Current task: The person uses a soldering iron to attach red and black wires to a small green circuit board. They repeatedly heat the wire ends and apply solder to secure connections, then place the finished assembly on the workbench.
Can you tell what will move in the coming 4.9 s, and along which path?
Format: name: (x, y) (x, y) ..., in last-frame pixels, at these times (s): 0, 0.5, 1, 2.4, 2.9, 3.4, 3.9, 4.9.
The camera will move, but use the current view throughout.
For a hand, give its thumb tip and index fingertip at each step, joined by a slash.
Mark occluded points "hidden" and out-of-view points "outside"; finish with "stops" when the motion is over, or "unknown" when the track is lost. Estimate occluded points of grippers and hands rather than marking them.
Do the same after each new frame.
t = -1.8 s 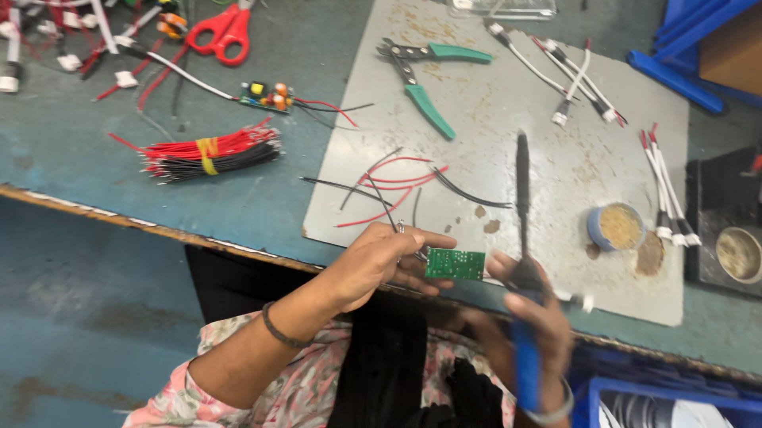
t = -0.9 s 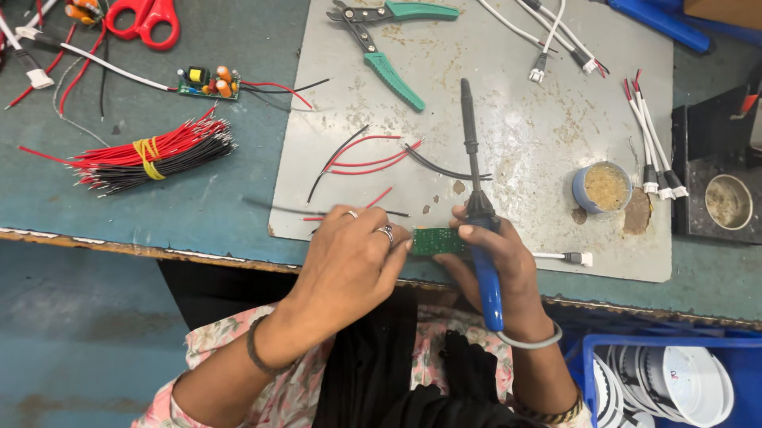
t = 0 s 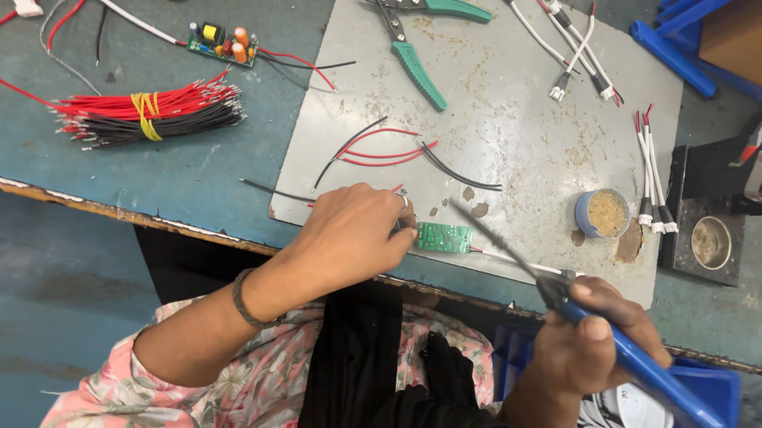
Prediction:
blue-handled soldering iron: (571, 304) (559, 292) (557, 283) (561, 272) stops
right hand: (599, 324)/(613, 297) (580, 290)/(571, 281) (575, 280)/(582, 267) (581, 265)/(570, 263) (588, 264)/(574, 262) (583, 264)/(573, 260) (594, 263)/(583, 259) (591, 264)/(579, 261)

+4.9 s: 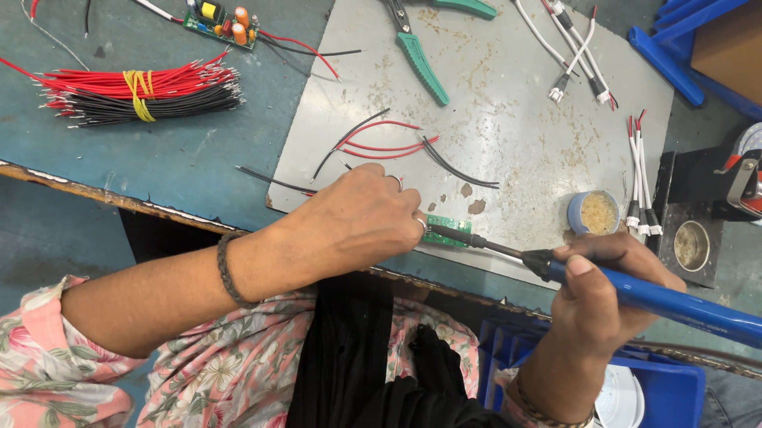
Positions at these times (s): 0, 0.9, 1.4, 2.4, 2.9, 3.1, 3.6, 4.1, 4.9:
blue-handled soldering iron: (556, 270) (554, 268) (560, 271) (581, 287) (566, 284) (565, 280) (559, 282) (558, 281) (552, 277)
green circuit board with white lead: (444, 231) (445, 228) (445, 228) (470, 227) (464, 228) (465, 228) (460, 226) (457, 222) (453, 221)
short black wire: (349, 168) (365, 158) (365, 154) (457, 178) stops
left hand: (396, 228)/(389, 227) (402, 228)/(388, 230) (401, 226)/(387, 228) (424, 252)/(427, 235) (420, 227)/(417, 223) (426, 234)/(423, 226) (420, 237)/(417, 232) (423, 239)/(420, 236) (418, 240)/(413, 238)
right hand: (586, 262)/(573, 259) (574, 263)/(564, 254) (584, 264)/(572, 258) (623, 288)/(620, 288) (596, 282)/(593, 289) (591, 278)/(613, 273) (589, 280)/(595, 280) (587, 278)/(584, 282) (559, 271)/(594, 272)

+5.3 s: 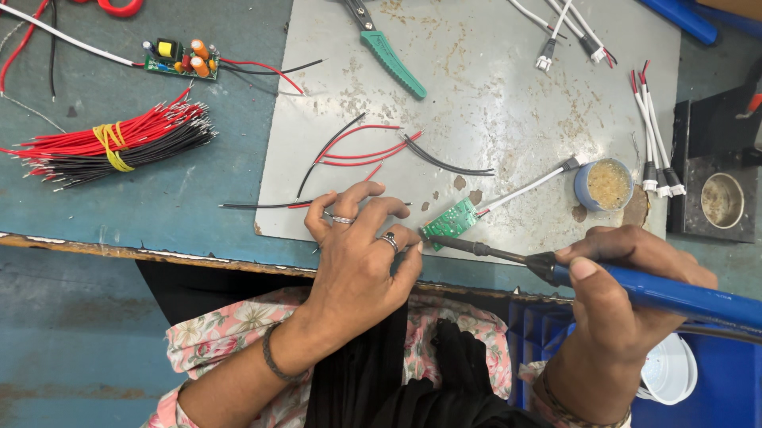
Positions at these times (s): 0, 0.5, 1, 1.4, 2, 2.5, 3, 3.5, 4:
blue-handled soldering iron: (557, 272) (568, 274) (562, 275) (594, 269) (595, 227) (593, 217) (576, 203) (582, 241) (570, 203)
short black wire: (274, 206) (274, 206) (274, 206) (274, 206) (274, 206) (276, 197) (279, 187) (278, 192) (223, 205)
left hand: (416, 249)/(409, 245) (415, 250)/(409, 248) (416, 249)/(410, 247) (415, 250)/(409, 248) (417, 256)/(413, 254) (357, 205)/(345, 175) (264, 115)/(261, 150) (162, 107)/(218, 148) (128, 143)/(153, 144)
right hand: (573, 265)/(615, 252) (597, 260)/(600, 256) (583, 265)/(633, 256) (638, 268)/(637, 264) (603, 246)/(605, 221) (603, 237)/(606, 211) (584, 225)/(577, 207) (559, 239)/(557, 218) (576, 227)/(578, 210)

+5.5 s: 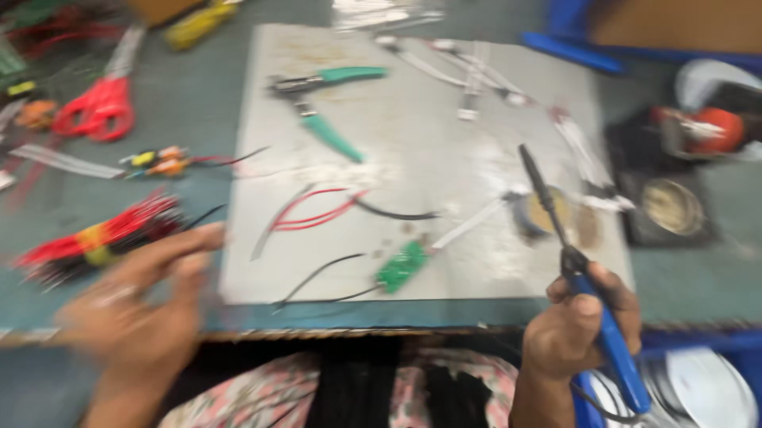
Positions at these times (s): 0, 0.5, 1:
blue-handled soldering iron: (581, 281) outside hidden
short red wire: hidden (320, 313) (381, 373)
left hand: (189, 256)/(190, 244) (296, 308)/(306, 294) (395, 376)/(394, 370)
right hand: (602, 300)/(604, 274) outside (760, 230)/(749, 227)

